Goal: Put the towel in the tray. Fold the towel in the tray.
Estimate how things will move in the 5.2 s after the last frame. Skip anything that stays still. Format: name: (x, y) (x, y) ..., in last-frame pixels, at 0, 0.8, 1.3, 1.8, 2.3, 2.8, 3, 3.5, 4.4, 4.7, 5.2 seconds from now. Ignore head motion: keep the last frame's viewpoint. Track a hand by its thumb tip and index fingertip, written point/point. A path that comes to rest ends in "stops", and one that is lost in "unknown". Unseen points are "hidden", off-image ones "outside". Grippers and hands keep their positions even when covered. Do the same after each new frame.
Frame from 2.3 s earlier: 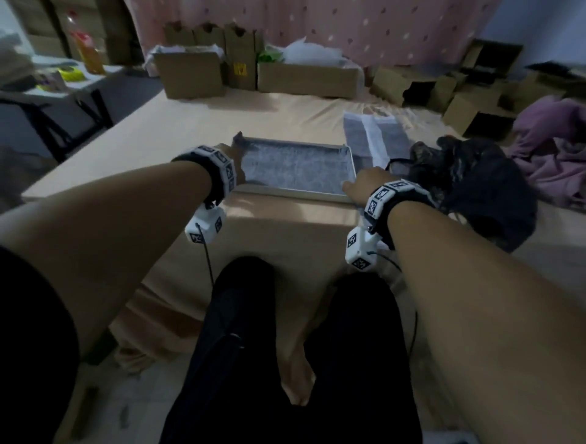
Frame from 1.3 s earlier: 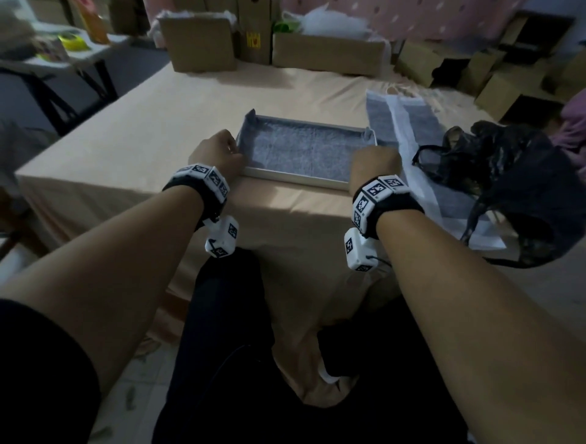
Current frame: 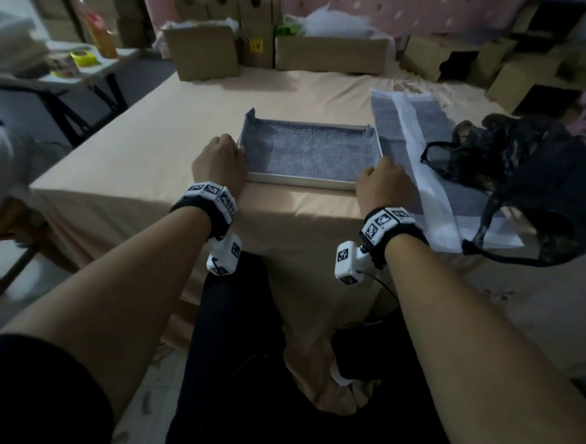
grey and white towel: (309, 151) (327, 147) (333, 130) (338, 136) (342, 149) (343, 148) (346, 147) (341, 148) (313, 127) (313, 127) (309, 131)
left hand: (239, 147)/(230, 154) (305, 134)/(293, 145) (356, 139)/(346, 153) (383, 135)/(375, 155) (299, 149)/(294, 157) (318, 155)/(310, 159) (327, 147)/(321, 156) (320, 150)/(310, 161) (295, 112)/(303, 110) (299, 108)/(305, 112) (296, 112)/(296, 115)
right hand: (376, 168)/(382, 169) (376, 167)/(381, 170) (385, 162)/(382, 171) (395, 161)/(387, 174) (387, 162)/(383, 174) (383, 166)/(387, 176) (383, 169)/(384, 178) (373, 156)/(381, 166) (355, 119)/(354, 121) (346, 114)/(343, 121) (344, 105)/(343, 118)

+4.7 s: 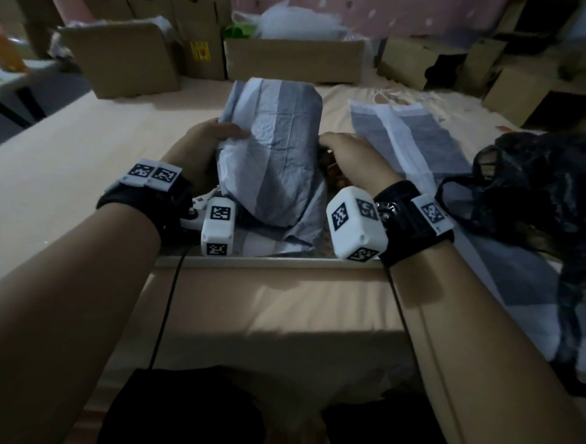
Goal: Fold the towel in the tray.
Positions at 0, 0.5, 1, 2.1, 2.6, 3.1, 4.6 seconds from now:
grey and white towel: (273, 163) (268, 170) (267, 159) (257, 161) (265, 176) (261, 163) (264, 187)
left hand: (251, 136)/(260, 141) (247, 141)/(248, 144) (247, 133)/(264, 123) (207, 122)/(221, 148) (215, 156)/(218, 153) (210, 146)/(218, 132) (210, 156)/(208, 141)
right hand: (321, 141)/(318, 152) (317, 129)/(317, 148) (304, 126)/(309, 113) (317, 107)/(306, 124) (319, 140)/(315, 147) (315, 131)/(305, 148) (307, 148)/(298, 167)

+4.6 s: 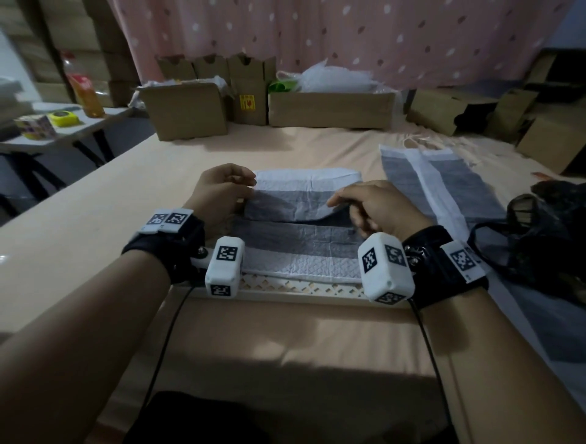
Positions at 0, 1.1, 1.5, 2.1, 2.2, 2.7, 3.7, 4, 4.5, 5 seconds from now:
left hand: (253, 195)/(253, 181) (255, 205)/(258, 184) (248, 208)/(255, 185) (269, 197)/(266, 190) (273, 199)/(272, 198) (258, 192)/(252, 183) (268, 197)/(251, 197) (264, 199)/(249, 183) (248, 193)/(237, 159) (244, 187)/(234, 155)
right hand: (341, 191)/(332, 207) (365, 191)/(364, 191) (353, 197)/(362, 203) (354, 174)/(362, 157) (353, 172)/(362, 154) (351, 198)/(351, 185) (350, 197)/(353, 196) (351, 192)/(354, 196) (351, 192)/(348, 192) (334, 188)/(333, 197)

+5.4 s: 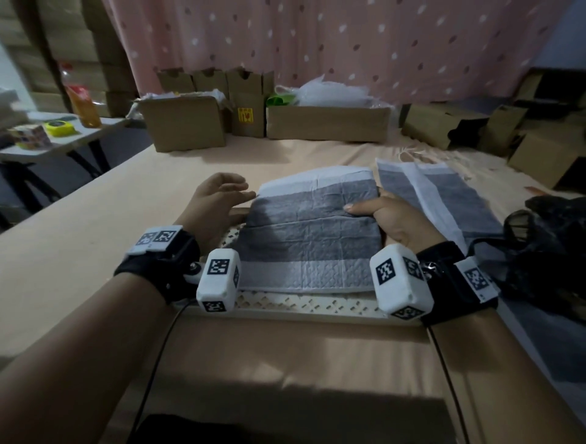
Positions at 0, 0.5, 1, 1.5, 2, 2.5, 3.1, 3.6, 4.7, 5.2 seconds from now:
grey and white towel: (311, 231) (316, 237) (319, 218) (312, 225) (311, 199) (314, 222) (300, 204) (308, 211) (296, 200) (305, 204)
left hand: (249, 194)/(244, 183) (259, 204)/(253, 215) (268, 204)/(259, 222) (269, 203)/(273, 216) (256, 202)/(268, 189) (250, 175)/(267, 194) (255, 192)/(247, 175) (258, 187)/(274, 187) (268, 195)/(280, 186) (262, 186)/(263, 166)
right hand: (342, 208)/(343, 194) (351, 207)/(353, 216) (357, 203)/(356, 195) (347, 210)/(345, 205) (350, 203)/(345, 193) (356, 188)/(352, 191) (357, 170)/(339, 181) (354, 194)/(365, 172) (329, 204)/(325, 190) (347, 183)/(341, 182)

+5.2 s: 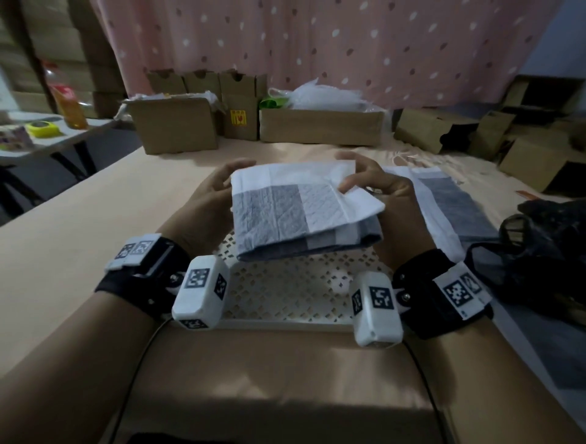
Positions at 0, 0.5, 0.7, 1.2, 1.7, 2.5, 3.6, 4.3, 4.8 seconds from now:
grey and white towel: (302, 209) (290, 208) (279, 196) (285, 200) (294, 205) (294, 207) (302, 193) (302, 193) (300, 219)
left hand: (258, 190)/(259, 170) (225, 157)/(268, 175) (257, 199)/(258, 159) (261, 204)/(267, 175) (266, 208)/(274, 181) (271, 220)/(280, 206) (256, 202)/(274, 194) (257, 208)/(274, 184) (248, 194)/(263, 198)
right hand: (346, 187)/(340, 186) (339, 203)/(323, 200) (346, 209)/(330, 180) (309, 200)/(302, 210) (323, 218)/(317, 198) (320, 214)/(316, 200) (333, 212)/(326, 189) (345, 209)/(330, 181) (352, 204)/(344, 205)

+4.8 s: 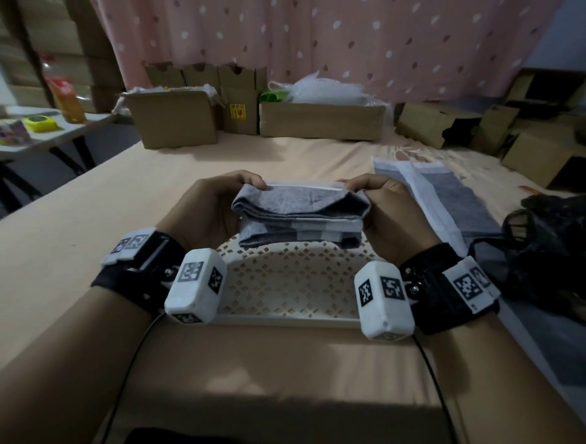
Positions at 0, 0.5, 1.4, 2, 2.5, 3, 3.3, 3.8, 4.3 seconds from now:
grey and white towel: (300, 213) (314, 216) (297, 213) (297, 218) (294, 210) (295, 220) (293, 217) (292, 207) (294, 214)
left hand: (247, 188)/(262, 192) (277, 220)/(287, 205) (260, 215)/(268, 197) (257, 235)/(274, 208) (251, 229)/(267, 203) (256, 239)/(275, 212) (273, 229)/(277, 205) (269, 221)/(273, 204) (271, 220)/(281, 200)
right hand: (353, 199)/(345, 200) (356, 194)/(344, 190) (330, 222)/(324, 201) (329, 232)/(324, 207) (332, 230)/(326, 206) (322, 233)/(319, 208) (315, 227)/(314, 204) (317, 213)/(316, 199) (311, 231)/(308, 208)

